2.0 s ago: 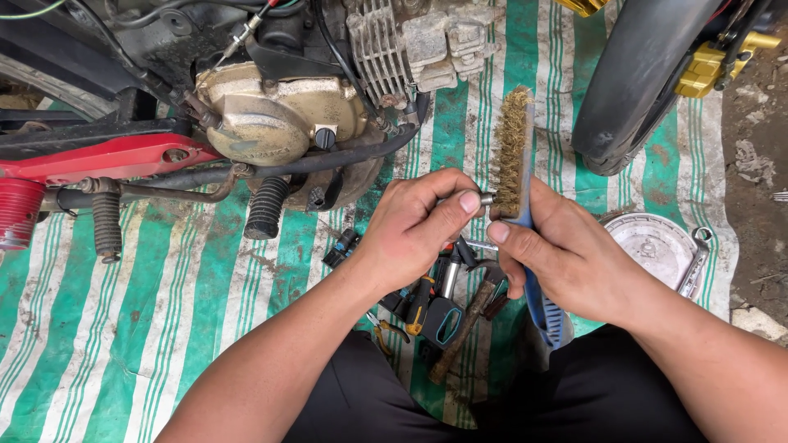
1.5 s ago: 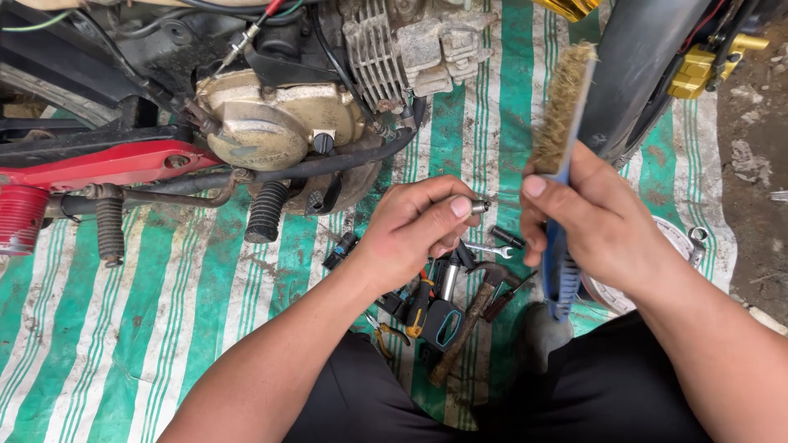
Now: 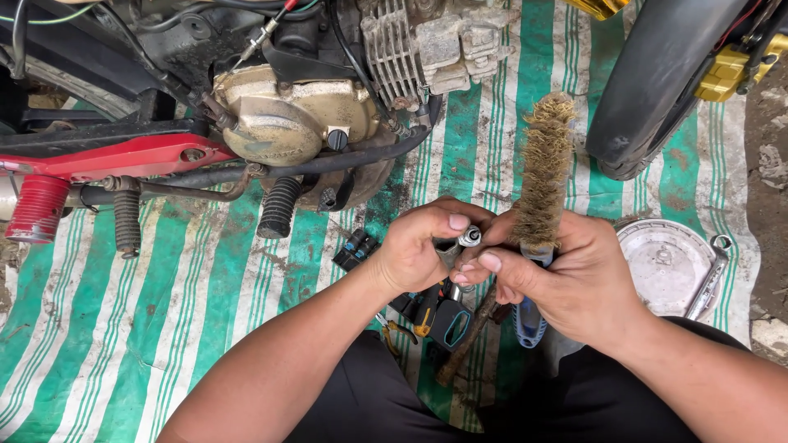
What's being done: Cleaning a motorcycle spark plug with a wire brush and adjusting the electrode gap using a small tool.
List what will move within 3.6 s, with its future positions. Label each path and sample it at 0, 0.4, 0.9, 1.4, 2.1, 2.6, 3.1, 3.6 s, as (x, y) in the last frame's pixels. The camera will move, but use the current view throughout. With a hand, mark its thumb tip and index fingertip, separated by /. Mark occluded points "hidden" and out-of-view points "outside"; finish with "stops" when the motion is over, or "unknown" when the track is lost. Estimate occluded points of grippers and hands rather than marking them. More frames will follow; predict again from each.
blue-handled wire brush: (537, 234) (550, 198) (526, 172) (475, 172) (478, 205) (362, 153) (436, 248) (393, 249)
spark plug: (467, 239) (477, 217) (446, 189) (469, 179) (498, 183) (492, 118) (381, 143) (105, 158)
left hand: (458, 226)/(488, 246) (472, 224)/(476, 218) (457, 212)/(463, 181) (455, 182)/(469, 178) (483, 185)/(492, 196) (400, 170)/(404, 146) (470, 306)/(482, 273) (400, 291)/(406, 272)
right hand: (492, 261)/(489, 245) (526, 229)/(512, 201) (525, 203)/(527, 205) (490, 210)/(503, 171) (486, 204)/(488, 175) (497, 135)/(510, 111) (384, 151)/(375, 135) (113, 159)/(101, 156)

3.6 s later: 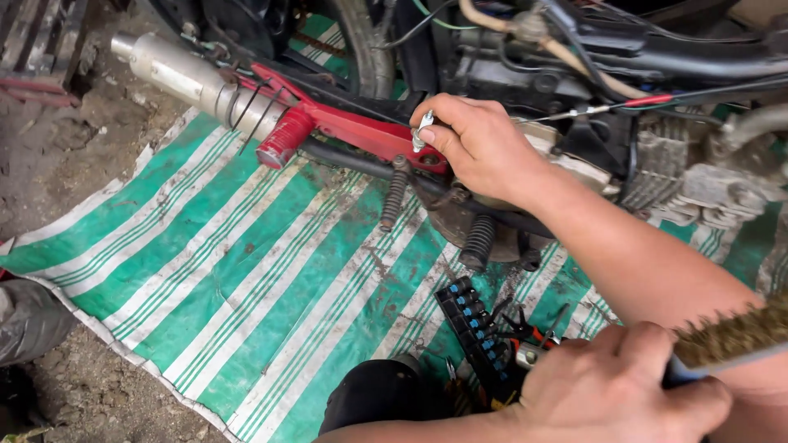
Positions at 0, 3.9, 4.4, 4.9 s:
spark plug: (422, 129) (386, 135) (392, 135) (472, 116)
right hand: (428, 134)/(420, 126) (389, 132)/(388, 121) (397, 131)/(394, 122) (474, 123)/(467, 115)

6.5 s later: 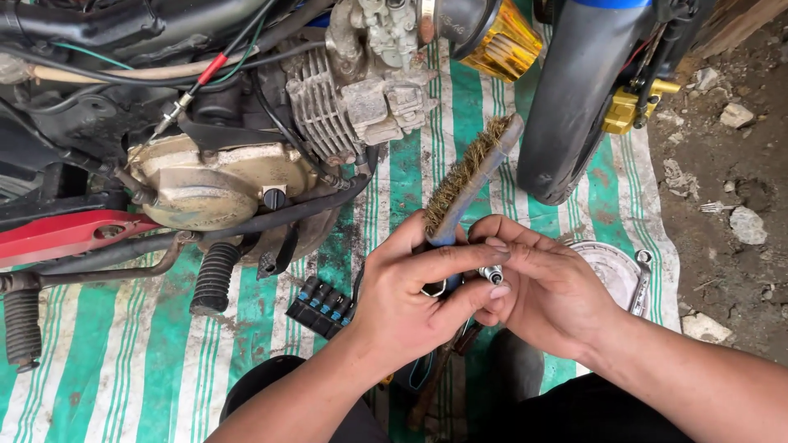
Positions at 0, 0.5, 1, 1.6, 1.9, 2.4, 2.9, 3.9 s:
blue-handled wire brush: (446, 231) (452, 239) (455, 241) (449, 219) (448, 219) (416, 221) (392, 253) (374, 258)
spark plug: (492, 274) (500, 280) (496, 289) (492, 273) (490, 273) (452, 237) (423, 272) (399, 278)
left hand: (492, 289)/(498, 255) (501, 293)/(502, 264) (493, 292)/(502, 272) (505, 290)/(495, 260) (504, 287)/(491, 255) (464, 255)/(450, 231) (430, 285)/(414, 274) (400, 287)/(396, 277)
right hand: (501, 244)/(476, 236) (498, 251)/(470, 240) (494, 246)/(476, 242) (494, 242)/(464, 239) (492, 241)/(464, 239) (475, 243)/(455, 241) (445, 301)/(451, 304) (473, 270)/(473, 269)

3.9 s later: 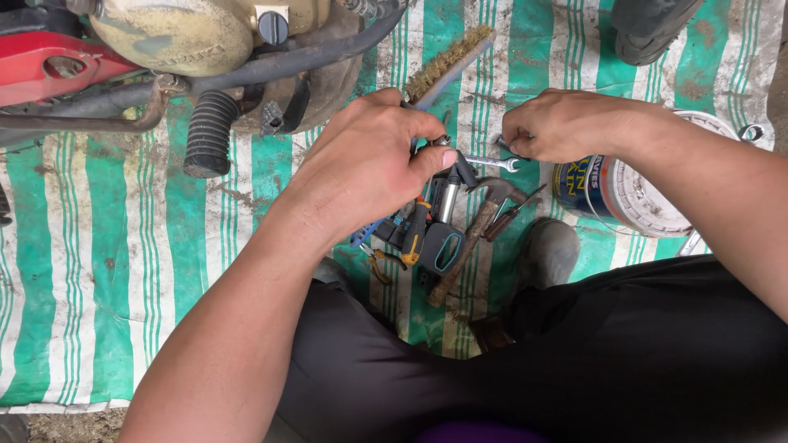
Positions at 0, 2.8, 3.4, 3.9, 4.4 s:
blue-handled wire brush: (409, 117) hidden hidden (460, 90) (444, 108)
spark plug: (440, 143) hidden hidden (470, 116) (468, 132)
small piece of thin copper wire: hidden hidden hidden outside (548, 122)
right hand: (522, 146)/(520, 147) outside outside outside (576, 131)/(567, 107)

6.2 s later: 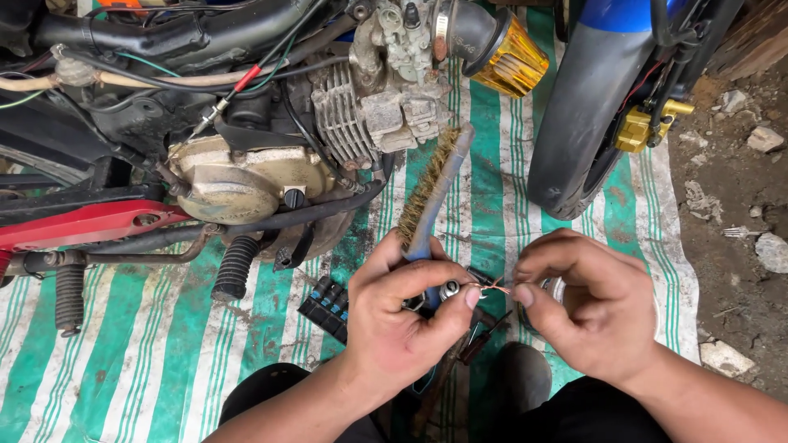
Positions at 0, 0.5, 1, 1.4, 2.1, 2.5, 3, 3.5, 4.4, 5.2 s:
blue-handled wire brush: (421, 240) (423, 245) (421, 243) (423, 246) (442, 271) (447, 274) (437, 257) (420, 241) (452, 273) (449, 259)
spark plug: (451, 290) (455, 297) (449, 290) (454, 295) (461, 302) (467, 302) (461, 286) (451, 274) (478, 267) (462, 259)
small piece of thin copper wire: (492, 287) (488, 289) (491, 284) (491, 290) (490, 285) (495, 285) (492, 282) (478, 262) (519, 248) (490, 256)
left hand: (469, 298)/(466, 275) (474, 303)/(471, 281) (469, 296)/(464, 275) (475, 302)/(469, 279) (475, 293)/(478, 287) (480, 295)/(483, 289) (480, 297)/(481, 277) (469, 279)/(464, 258) (461, 257)/(479, 249) (479, 279)/(480, 243)
right hand: (518, 297)/(522, 278) (499, 303)/(506, 292) (508, 306)/(513, 286) (505, 304)/(509, 296) (504, 286)/(503, 264) (505, 285)/(514, 269) (497, 286)/(497, 269) (490, 281)/(485, 257) (531, 264)/(534, 243) (504, 269)/(501, 260)

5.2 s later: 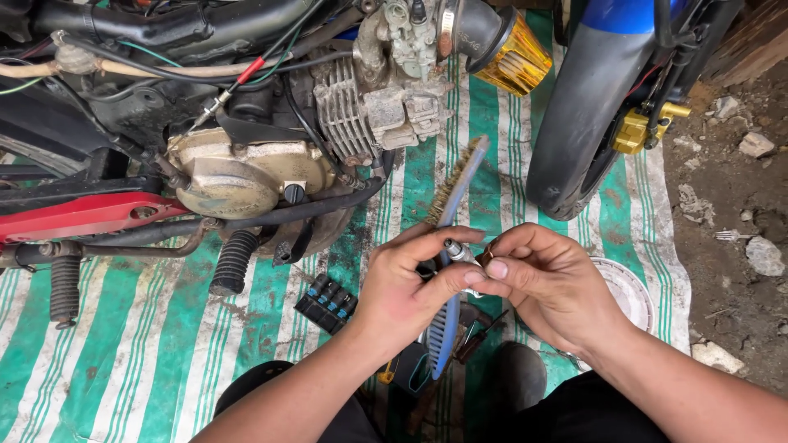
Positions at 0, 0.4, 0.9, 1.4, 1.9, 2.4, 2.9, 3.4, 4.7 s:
blue-handled wire brush: (446, 256) (452, 246) (455, 289) (461, 290) (465, 299) (459, 318) (456, 322) (454, 325) (449, 332)
spark plug: (459, 256) (465, 261) (476, 286) (481, 295) (479, 305) (483, 318) (484, 320) (483, 322) (485, 331)
small piece of thin copper wire: (486, 253) (512, 244) (515, 257) (504, 282) (505, 299) (500, 309) (499, 309) (497, 311) (495, 318)
left hand: (476, 276)/(477, 240) (475, 279)/(484, 252) (478, 308)/(494, 296) (481, 316)/(494, 294) (480, 328)/(496, 308) (476, 341)/(501, 330) (476, 344)/(505, 332) (475, 346)/(502, 334) (475, 352)/(489, 341)
right hand: (501, 267)/(497, 258) (524, 259)/(525, 253) (531, 272)/(529, 266) (524, 290)/(515, 291) (532, 304)/(521, 308) (519, 318)/(513, 316) (517, 318)/(510, 311) (513, 321)/(507, 316) (513, 323)/(505, 326)

